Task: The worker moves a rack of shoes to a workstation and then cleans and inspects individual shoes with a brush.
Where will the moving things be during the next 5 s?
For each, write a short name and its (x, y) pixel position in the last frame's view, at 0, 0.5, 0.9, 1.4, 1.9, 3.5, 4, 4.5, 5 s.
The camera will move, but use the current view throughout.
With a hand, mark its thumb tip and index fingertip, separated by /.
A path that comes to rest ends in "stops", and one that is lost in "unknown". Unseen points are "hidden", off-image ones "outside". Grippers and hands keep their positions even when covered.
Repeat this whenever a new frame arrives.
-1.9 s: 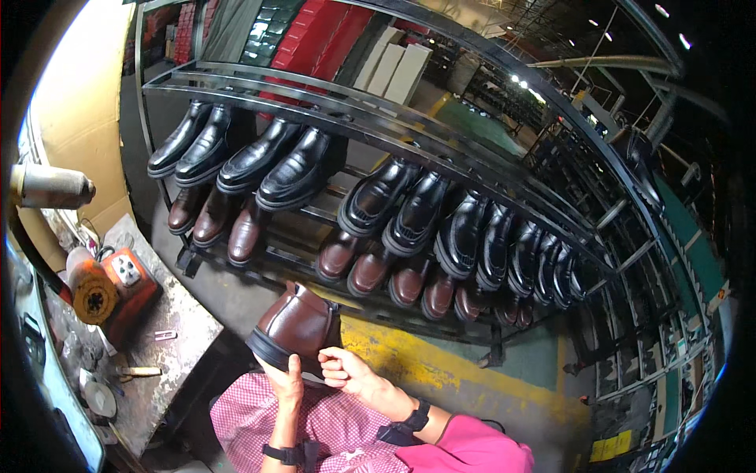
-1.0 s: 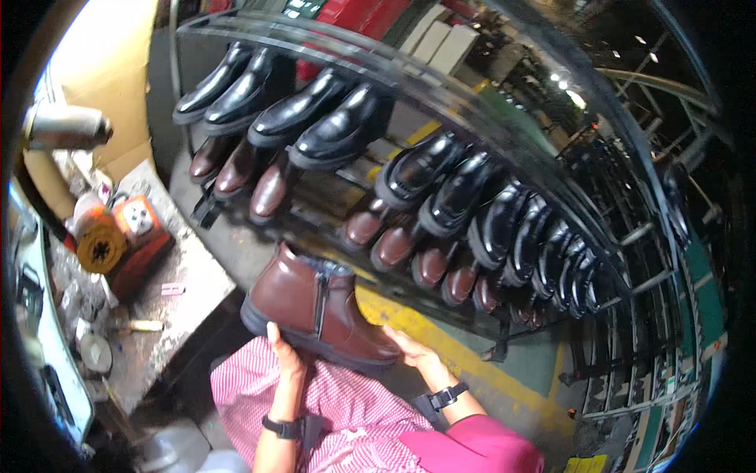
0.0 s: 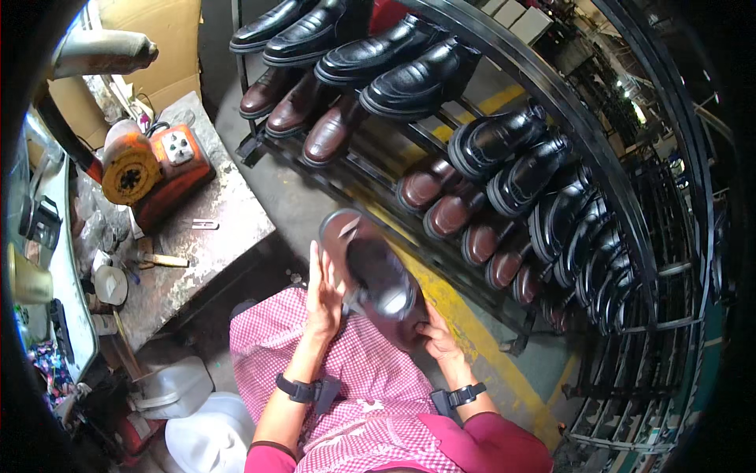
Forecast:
brown leather ankle boot: (372, 278) (378, 183) (363, 151) stops
brown leather ankle boot: (423, 186) (423, 186) (423, 186) (423, 193) (360, 250) (370, 264) (387, 268) (386, 242) (397, 270)
left hand: (312, 270)/(317, 247) (321, 268)/(327, 249) (325, 266)/(337, 250) (329, 263)/(340, 252) (379, 293)/(367, 274) (318, 281)/(349, 262) (370, 278)/(364, 259) (357, 269)/(343, 260) (360, 276)/(342, 251)
right hand: (417, 328)/(414, 294) (386, 214)/(389, 208) (388, 185)/(381, 194) (420, 213)/(414, 212) (397, 331)/(417, 314) (409, 258)/(412, 271) (417, 258)/(421, 272) (416, 285)/(395, 277) (437, 315)/(418, 297)

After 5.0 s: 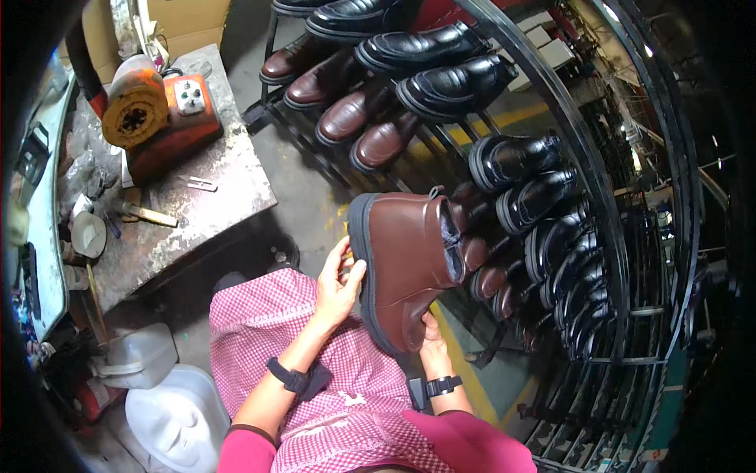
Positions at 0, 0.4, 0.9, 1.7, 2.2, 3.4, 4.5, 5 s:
brown leather ankle boot: (402, 266) (402, 263) (410, 209) hidden hidden (433, 180) stops
brown leather ankle boot: (465, 208) (465, 208) (465, 208) (465, 208) (465, 208) (465, 208) (410, 283) (405, 253)
left hand: (363, 266)/(347, 237) (394, 290)/(351, 233) (362, 262)/(361, 247) (362, 256)/(364, 245) (382, 257)/(385, 250) (347, 252)/(351, 246) (352, 260)/(356, 252) (372, 277)/(355, 258)
right hand: (426, 316)/(408, 296) (418, 311)/(416, 287) (414, 241)/(424, 231) (363, 107)/(377, 100) (352, 101)/(373, 91) (454, 266)/(440, 272) (423, 327)/(398, 325) (394, 293)/(388, 297)

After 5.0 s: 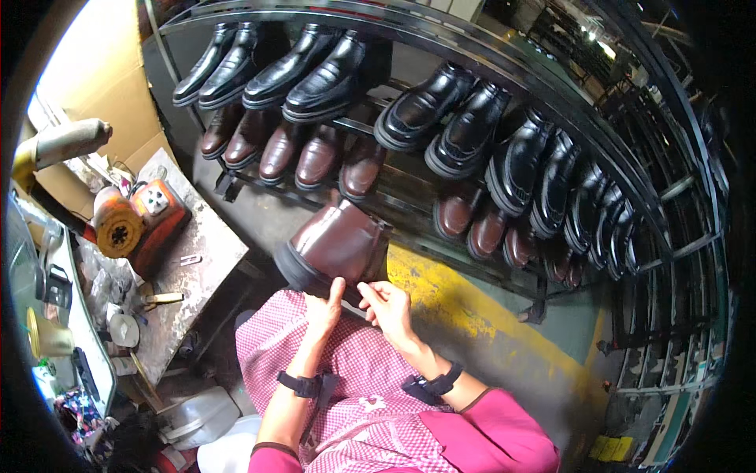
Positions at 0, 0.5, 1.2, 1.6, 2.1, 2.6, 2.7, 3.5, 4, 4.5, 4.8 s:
brown leather ankle boot: (334, 247) (363, 259) (382, 265) (422, 206) (397, 184) stops
brown leather ankle boot: (455, 213) (455, 213) (455, 213) (455, 213) (452, 222) (441, 265) (424, 270) (338, 253) (360, 260) (367, 256) (379, 267)
left hand: (339, 279)/(324, 268) (364, 292)/(325, 261) (327, 263)/(328, 254) (337, 265)/(340, 257) (345, 268)/(350, 259) (356, 273)/(356, 260) (374, 296)/(359, 261) (344, 284)/(338, 277) (376, 300)/(336, 261) (328, 284)/(325, 257) (377, 308)/(368, 281)
right hand: (363, 286)/(363, 292) (425, 246)/(423, 257) (416, 304)/(419, 287) (429, 218)/(443, 218) (463, 219)/(453, 223) (449, 320)/(443, 313) (443, 328)/(439, 317) (366, 265)/(369, 242) (379, 263)/(379, 270) (401, 307)/(399, 300) (376, 323)/(410, 278)

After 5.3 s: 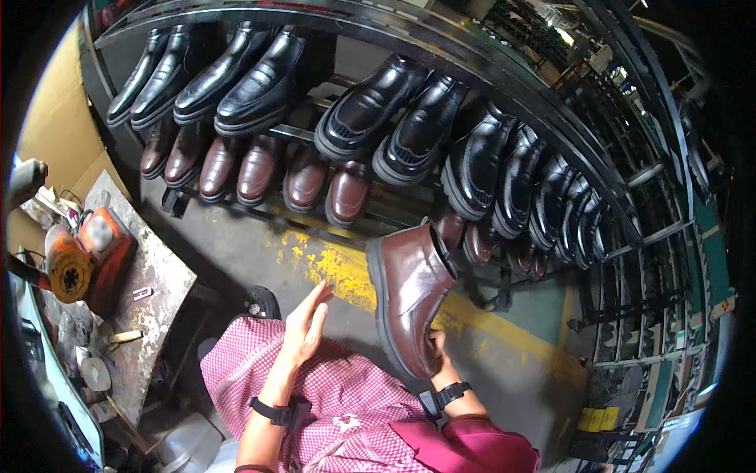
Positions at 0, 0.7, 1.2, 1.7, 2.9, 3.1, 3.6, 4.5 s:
brown leather ankle boot: (409, 296) (366, 327) (361, 317) (356, 318) (414, 284) (400, 242) (393, 211) (393, 211)
brown leather ankle boot: (448, 229) (448, 229) (448, 229) (448, 229) (448, 229) (448, 229) (443, 231) (346, 296)
left hand: (325, 308)/(320, 282) (325, 309)/(322, 284) (329, 307)/(312, 274) (336, 309)/(302, 274) (302, 297)/(324, 320) (304, 296)/(324, 316) (313, 295)/(326, 302) (319, 316)/(307, 292)
right hand: (426, 335)/(412, 322) (414, 343)/(389, 312) (402, 333)/(381, 295) (398, 336)/(378, 299) (426, 318)/(424, 293) (415, 258)/(420, 238) (445, 226)/(470, 229) (409, 334)/(393, 329)

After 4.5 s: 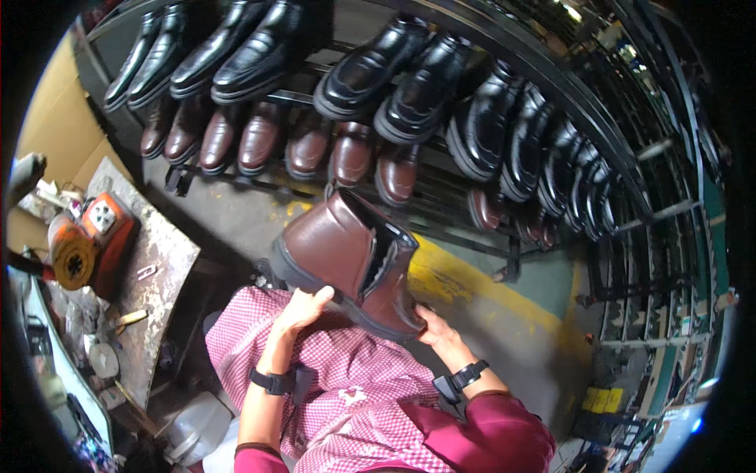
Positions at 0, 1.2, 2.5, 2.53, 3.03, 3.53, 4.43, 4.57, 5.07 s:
brown leather ankle boot: (350, 263) (325, 250) (454, 206) (455, 203) (436, 189) stops
brown leather ankle boot: (486, 208) (486, 208) (486, 208) (486, 208) (476, 209) (473, 252) (282, 282) stops
left hand: (322, 284)/(310, 260) (334, 285)/(288, 252) (325, 273)/(323, 256) (327, 272)/(326, 256) (328, 271)/(326, 255) (324, 270)/(322, 256) (294, 296)/(295, 277) (289, 296)/(293, 282) (276, 291)/(279, 278)
right hand: (414, 302)/(398, 297) (382, 247)/(380, 263) (461, 211)/(468, 209) (461, 203)/(468, 201) (491, 212)/(488, 230) (482, 301)/(474, 296) (323, 292)/(320, 277) (322, 293)/(330, 291) (293, 338)/(307, 330)

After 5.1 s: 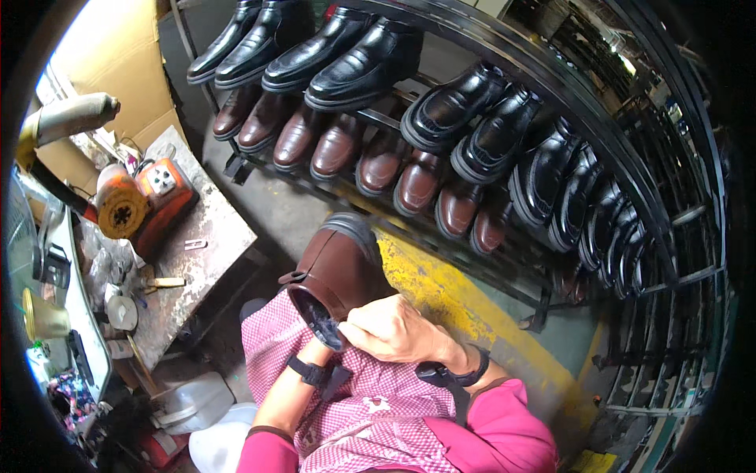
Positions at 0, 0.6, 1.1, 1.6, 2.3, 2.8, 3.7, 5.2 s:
brown leather ankle boot: (338, 279) (397, 283) (523, 290) (515, 251) (515, 251) (515, 251) (515, 251) hidden
brown leather ankle boot: (566, 281) (566, 281) (566, 281) (566, 281) (553, 279) (556, 293) (402, 297) (482, 292)
left hand: (326, 291)/(331, 280) (339, 263)/(354, 268) (349, 263)/(357, 265) (347, 260)/(354, 260) (354, 274)/(356, 274) (356, 272)/(358, 273) (398, 334)/(389, 316) (414, 311)/(421, 302)
right hand: (349, 332)/(361, 329) (422, 329)/(428, 292) (519, 310)/(523, 305) (534, 258)/(539, 265) (564, 276)/(550, 287) (537, 318)/(530, 315) (427, 320)/(432, 297) (480, 347)/(465, 328)

